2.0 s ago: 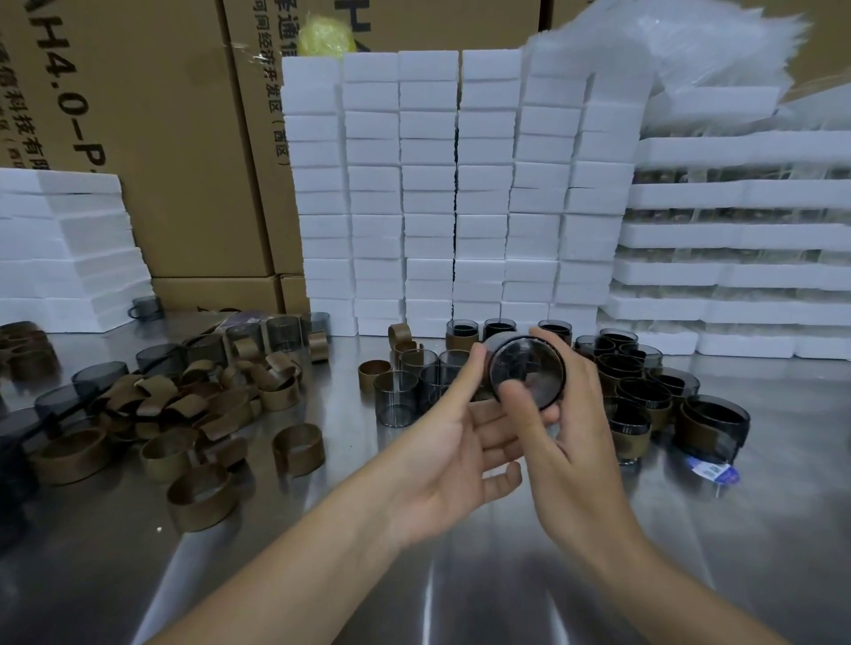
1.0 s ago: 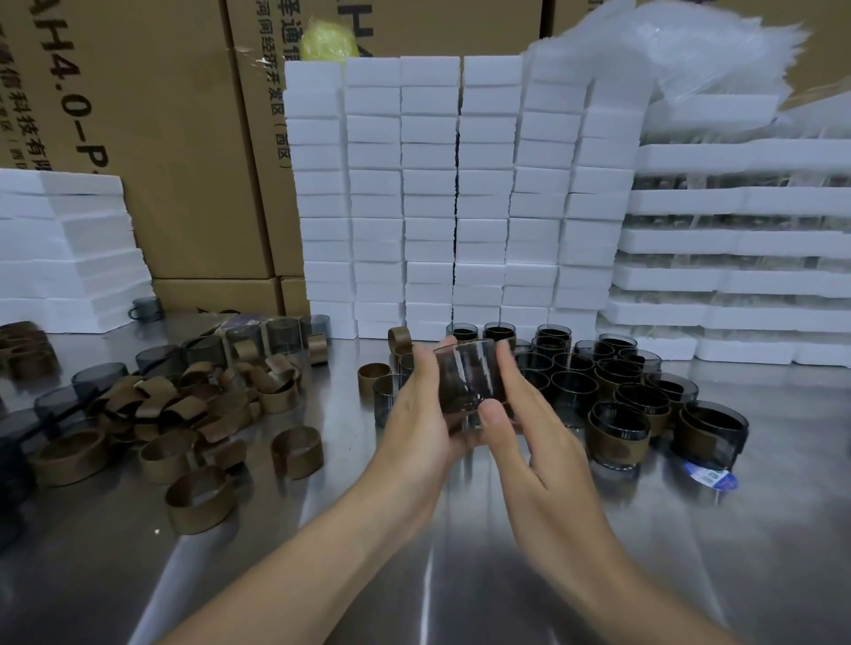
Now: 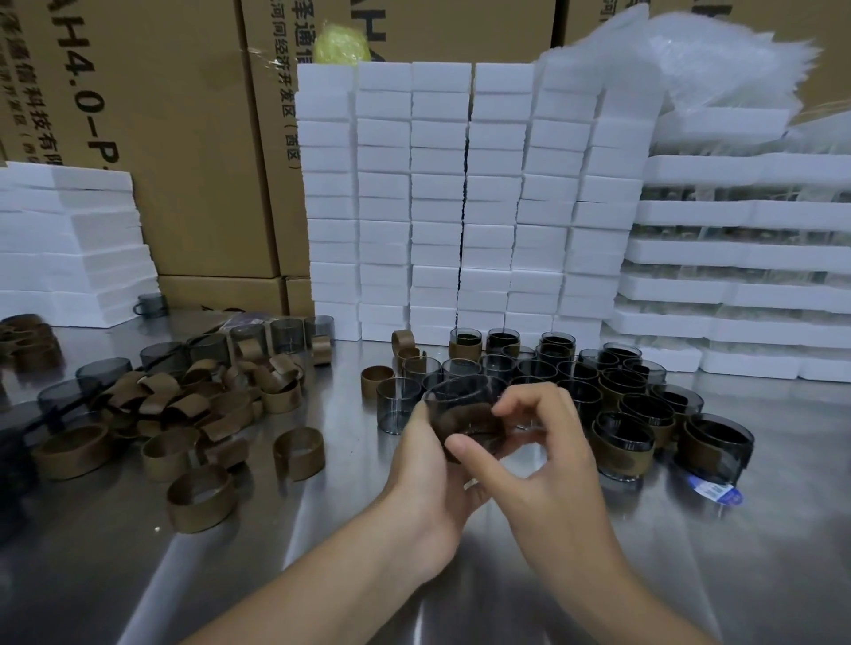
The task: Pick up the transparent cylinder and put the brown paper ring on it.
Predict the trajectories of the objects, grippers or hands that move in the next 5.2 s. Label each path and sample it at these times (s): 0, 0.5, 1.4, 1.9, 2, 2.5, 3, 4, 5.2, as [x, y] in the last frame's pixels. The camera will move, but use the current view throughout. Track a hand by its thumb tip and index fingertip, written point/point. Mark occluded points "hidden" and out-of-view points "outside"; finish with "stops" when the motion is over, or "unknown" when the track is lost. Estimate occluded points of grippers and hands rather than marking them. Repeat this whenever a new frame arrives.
smoky transparent glass cylinder: [467, 414] [508, 431] [530, 401] [539, 407] [541, 411] [515, 423] [507, 421] [491, 391] [488, 409]
brown paper ring: [299, 453] [353, 434] [462, 394] [492, 409] [495, 413] [486, 447] [499, 451] [495, 402] [493, 406]
left hand: [438, 395]/[500, 404] [393, 394]/[383, 382] [459, 372]/[474, 367] [490, 393]/[493, 389] [490, 391]/[495, 396] [480, 371]/[468, 443] [486, 372]/[509, 401] [458, 378]/[475, 356] [479, 372]/[522, 391]
right hand: [458, 449]/[488, 413] [477, 439]/[499, 396] [498, 407]/[538, 353] [462, 443]/[536, 372] [462, 442]/[535, 376] [461, 446]/[510, 397] [467, 443]/[503, 366] [490, 427]/[519, 363] [472, 446]/[505, 363]

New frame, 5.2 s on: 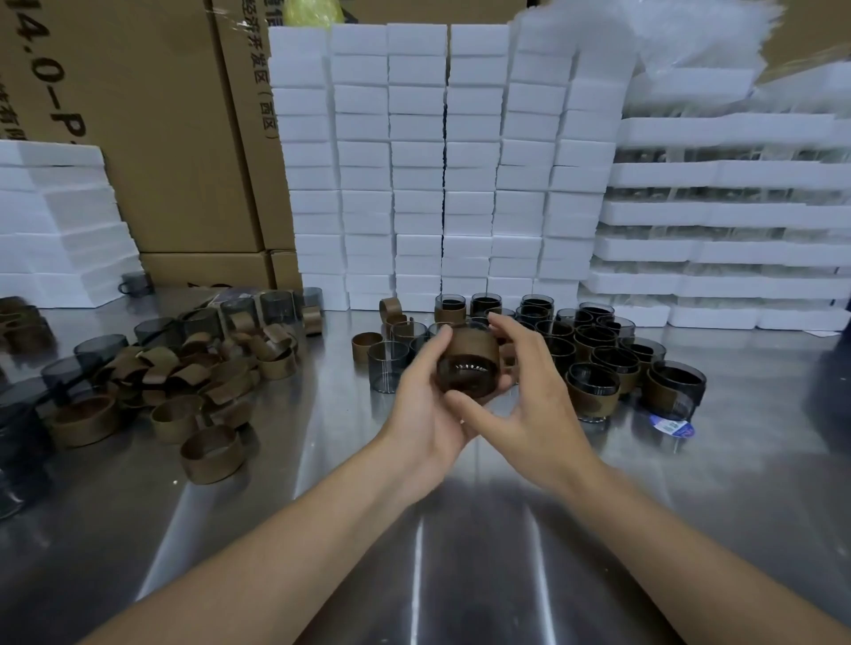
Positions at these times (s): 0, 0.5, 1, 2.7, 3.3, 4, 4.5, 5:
smoky transparent glass cylinder: [469, 362] [461, 361] [446, 360] [499, 383] [539, 380] stops
brown paper ring: [471, 354] [461, 364] [446, 366] [499, 394] [538, 390] [544, 387] hidden hidden
smoky transparent glass cylinder: [441, 384] [441, 384] [441, 384] [441, 384] [441, 384] [447, 402] [438, 326] [446, 335]
left hand: [461, 329]/[500, 345] [444, 330]/[501, 349] [436, 329]/[489, 348] [446, 371]/[449, 347] [416, 372]/[418, 357] [473, 418]/[453, 371] [474, 345]/[433, 288] [422, 306]/[484, 356]
right hand: [456, 395]/[485, 320] [472, 401]/[481, 315] [455, 396]/[459, 330] [484, 400]/[510, 398] [527, 382]/[548, 376] [464, 409]/[470, 369] [456, 399]/[477, 306] [454, 408]/[434, 323]

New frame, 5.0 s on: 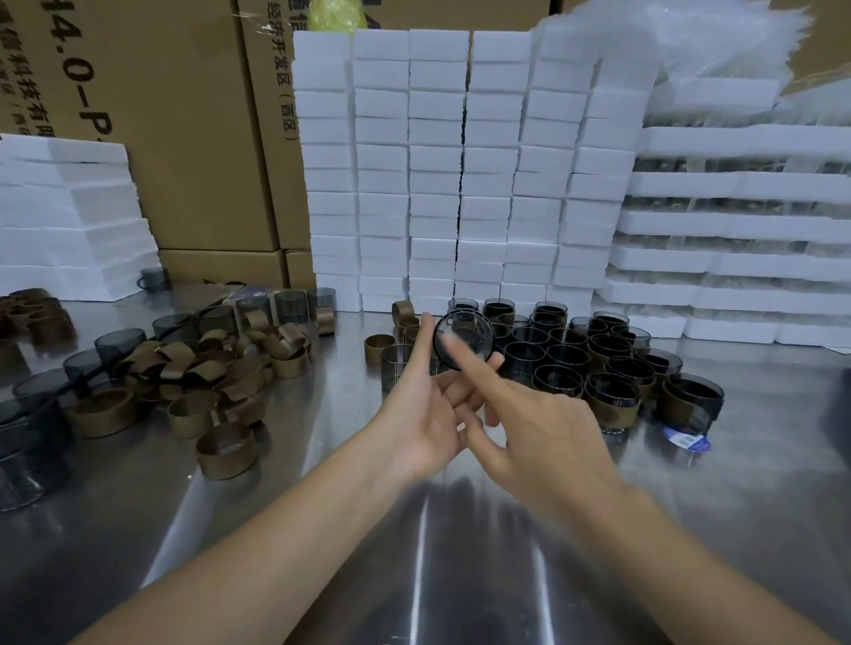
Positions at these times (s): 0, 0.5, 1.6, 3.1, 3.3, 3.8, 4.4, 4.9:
smoky transparent glass cylinder: [463, 340] [467, 339] [481, 325] [527, 336] [518, 350] [514, 337] [526, 356] [517, 362]
brown paper ring: [380, 348] [380, 348] [380, 348] [380, 348] [380, 348] [380, 348] [380, 348] [359, 354]
left hand: [438, 311]/[499, 363] [449, 309]/[496, 354] [480, 316]/[500, 324] [552, 415]/[519, 305] [541, 408]/[521, 303] [519, 378]/[509, 309] [353, 371]/[363, 330] [371, 359]/[356, 365]
right hand: [469, 414]/[451, 328] [469, 398]/[448, 328] [489, 390]/[517, 291] [536, 327]/[496, 350] [519, 339]/[500, 352] [531, 334]/[492, 348] [527, 339]/[527, 366] [521, 351]/[511, 369]

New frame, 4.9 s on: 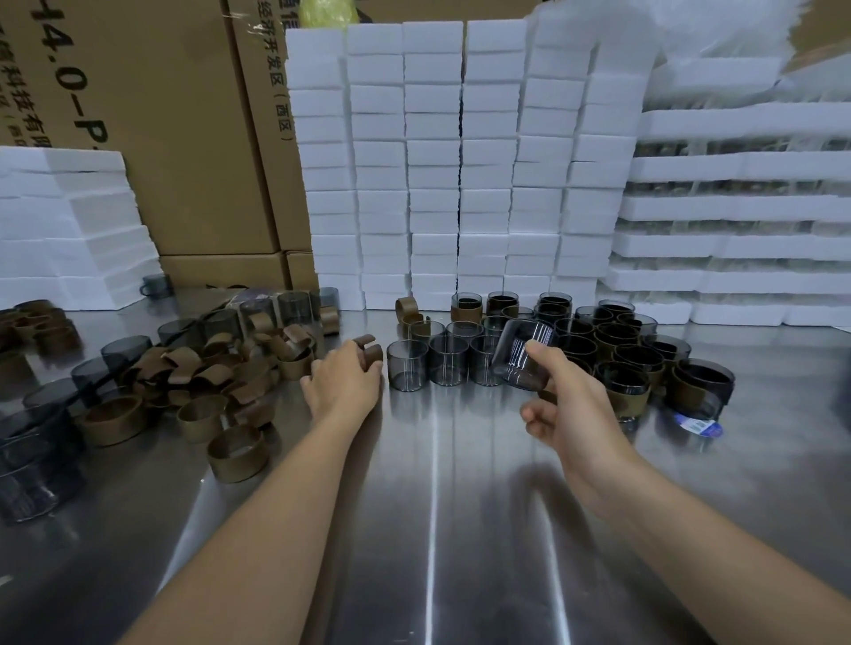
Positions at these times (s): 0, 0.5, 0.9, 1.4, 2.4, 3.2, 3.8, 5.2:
smoky transparent glass cylinder: [525, 354] [537, 354] [543, 340] [543, 347] [530, 377] [516, 406] [506, 349] [506, 349]
brown paper ring: [366, 352] [442, 333] [481, 361] [470, 362] [497, 375] [515, 424] [516, 357] [509, 348]
left hand: [377, 357]/[362, 364] [450, 346]/[417, 322] [498, 380]/[482, 342] [470, 349]/[490, 350] [496, 327]/[495, 380] [507, 351]/[522, 402] [465, 322]/[502, 319] [475, 326]/[500, 345]
right hand: [529, 343]/[519, 361] [527, 349]/[544, 361] [534, 345]/[559, 324] [518, 371]/[549, 319] [473, 397]/[517, 347] [482, 422]/[501, 347] [507, 375]/[527, 303] [496, 385]/[511, 309]

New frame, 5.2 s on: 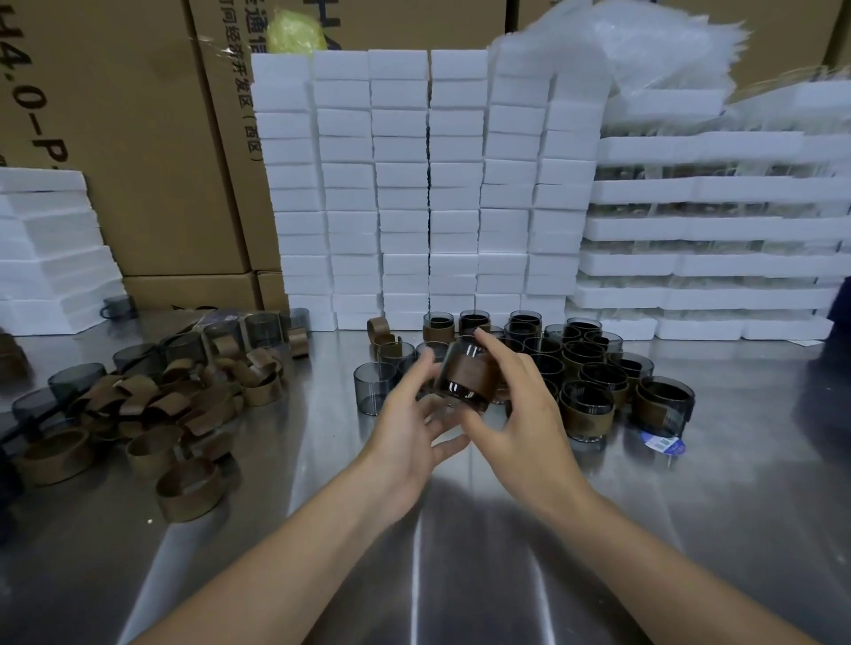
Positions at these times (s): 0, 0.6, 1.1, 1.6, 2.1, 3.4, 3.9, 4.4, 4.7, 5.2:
smoky transparent glass cylinder: [469, 372] [460, 370] [470, 381] [461, 406] [463, 419] stops
brown paper ring: [469, 374] [457, 375] [471, 388] [460, 417] [465, 427] stops
smoky transparent glass cylinder: [376, 387] [376, 387] [376, 387] [376, 387] [376, 387] [376, 387] [376, 387] [376, 389] [374, 402] [440, 359]
brown paper ring: [387, 346] [387, 346] [387, 346] [387, 346] [387, 346] [447, 329] [468, 375] [457, 397] [454, 421] [435, 461]
left hand: [438, 350]/[465, 367] [430, 348]/[475, 365] [458, 365]/[458, 362] [453, 405]/[447, 388] [423, 399]/[446, 374] [430, 319]/[424, 324] [356, 361]/[370, 353] [396, 394]/[382, 372] [401, 401]/[358, 390] [462, 386]/[441, 317]
right hand: [461, 409]/[474, 332] [454, 406]/[476, 328] [469, 417]/[473, 344] [470, 420]/[481, 365] [472, 433]/[460, 394] [459, 396]/[480, 349] [469, 408]/[477, 390] [466, 427]/[470, 409] [435, 452]/[458, 418] [458, 416]/[477, 334]

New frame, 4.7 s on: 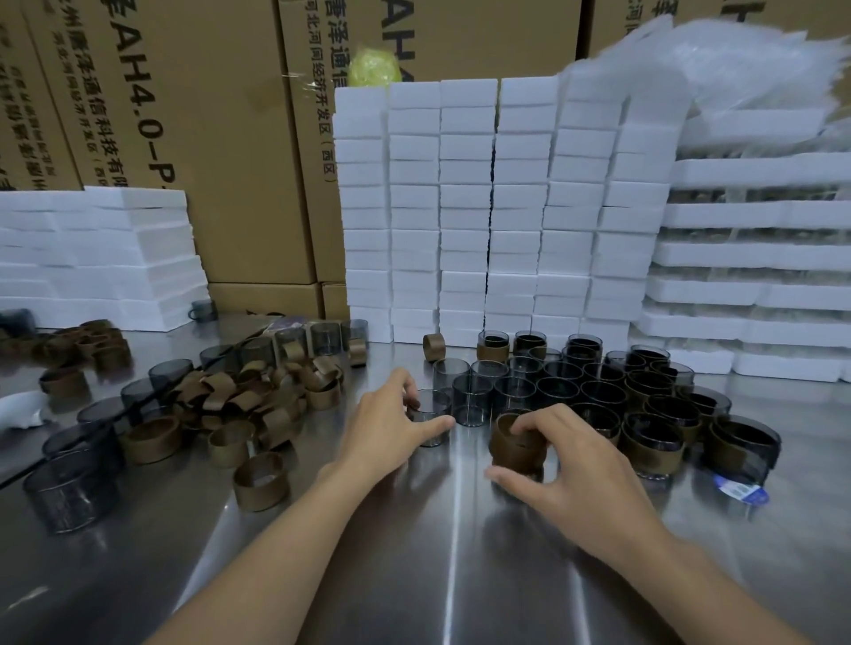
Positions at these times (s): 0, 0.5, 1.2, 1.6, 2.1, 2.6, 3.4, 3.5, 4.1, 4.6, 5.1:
smoky transparent glass cylinder: [428, 416] [499, 380] [494, 375] [505, 372] [512, 384] [506, 396] [449, 358] [439, 359] [476, 387] [486, 405] [497, 403]
brown paper ring: [517, 444] [500, 482] [500, 482] [500, 482] [500, 482] [500, 482] [500, 482] [500, 482] [516, 406] [522, 417] [536, 417]
left hand: [456, 418]/[414, 403] [520, 409]/[504, 338] [476, 353]/[525, 382] [473, 352]/[537, 378] [495, 345]/[528, 377] [547, 397]/[543, 370] [486, 351]/[485, 367] [453, 339]/[469, 372] [483, 367]/[473, 361] [522, 383]/[493, 392] [534, 411]/[512, 388]
right hand: [491, 472]/[514, 440] [514, 438]/[538, 357] [518, 437]/[544, 338] [520, 424]/[518, 343] [505, 425]/[543, 335] [479, 443]/[499, 396] [511, 426]/[511, 441] [499, 455]/[501, 455] [507, 432]/[533, 420] [535, 456]/[535, 425] [544, 392]/[545, 380]

